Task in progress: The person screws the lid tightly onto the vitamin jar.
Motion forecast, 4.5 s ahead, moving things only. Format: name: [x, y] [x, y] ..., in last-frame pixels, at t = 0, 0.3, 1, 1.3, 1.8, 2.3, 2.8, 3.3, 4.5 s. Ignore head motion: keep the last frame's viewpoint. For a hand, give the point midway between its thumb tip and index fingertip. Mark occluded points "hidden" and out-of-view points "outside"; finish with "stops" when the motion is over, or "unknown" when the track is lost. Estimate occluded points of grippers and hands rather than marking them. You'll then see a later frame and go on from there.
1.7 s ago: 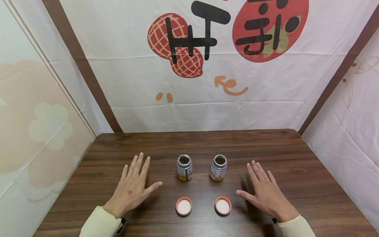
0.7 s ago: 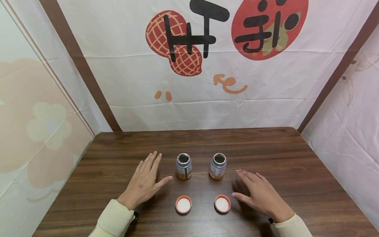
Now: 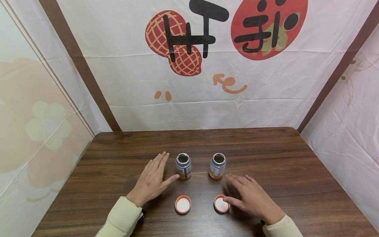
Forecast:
left hand: [166, 164] [168, 163] [170, 163] [171, 162] [171, 161] [172, 160] [174, 161] [176, 161] [177, 162]
right hand: [217, 186] [213, 188] [206, 190] [204, 191] [200, 193] [191, 198] [180, 203] [174, 204] [172, 206]

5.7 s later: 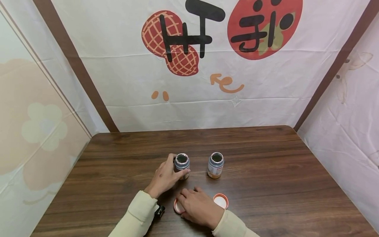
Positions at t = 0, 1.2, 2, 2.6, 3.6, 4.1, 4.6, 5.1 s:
grey vitamin jar: [182, 166] [182, 167] [180, 168] [177, 168] [175, 169] stops
grey lid with orange inner rim: [179, 205] [180, 205] [181, 201] [184, 197] [189, 192] [192, 188] [193, 184] [193, 179]
left hand: [176, 163] [177, 164] [176, 165] [174, 164] [172, 165] [173, 166] [173, 169] [174, 170]
right hand: [172, 207] [172, 206] [174, 202] [175, 197] [181, 193] [183, 189] [183, 182] [183, 178]

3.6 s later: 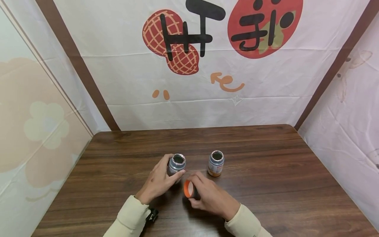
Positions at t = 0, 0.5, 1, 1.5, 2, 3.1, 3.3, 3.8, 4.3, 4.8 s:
grey vitamin jar: [176, 167] [177, 167] [176, 169] [177, 169] [178, 170] [177, 173] [177, 174] stops
grey lid with orange inner rim: [189, 189] [192, 186] [193, 182] [193, 176] [190, 172] [186, 169] stops
left hand: [173, 163] [173, 164] [173, 167] [175, 168] [176, 170] [175, 172] [175, 172] [176, 174] stops
right hand: [181, 190] [183, 187] [183, 180] [184, 176] [181, 172] [178, 168] [177, 169] [176, 170] stops

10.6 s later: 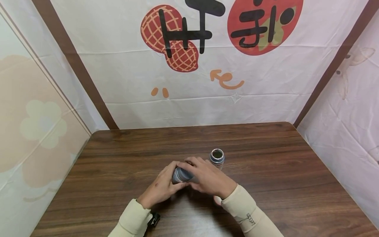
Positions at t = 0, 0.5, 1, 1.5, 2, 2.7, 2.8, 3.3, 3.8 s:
grey lid with orange inner rim: [185, 173] [186, 172] [185, 173] [186, 172] [185, 173] [184, 173] [184, 172] [185, 171] [179, 167]

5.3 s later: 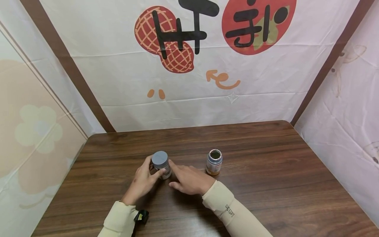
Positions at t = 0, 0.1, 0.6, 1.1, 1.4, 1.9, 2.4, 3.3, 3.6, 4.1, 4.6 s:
left hand: [153, 161] [153, 161] [151, 166] [158, 185] [167, 182] [175, 176] [182, 171] [193, 164] unknown
right hand: [162, 171] [161, 171] [163, 172] [171, 177] [177, 178] [185, 179] [193, 184] [202, 190] [205, 190] [207, 192] [208, 194]

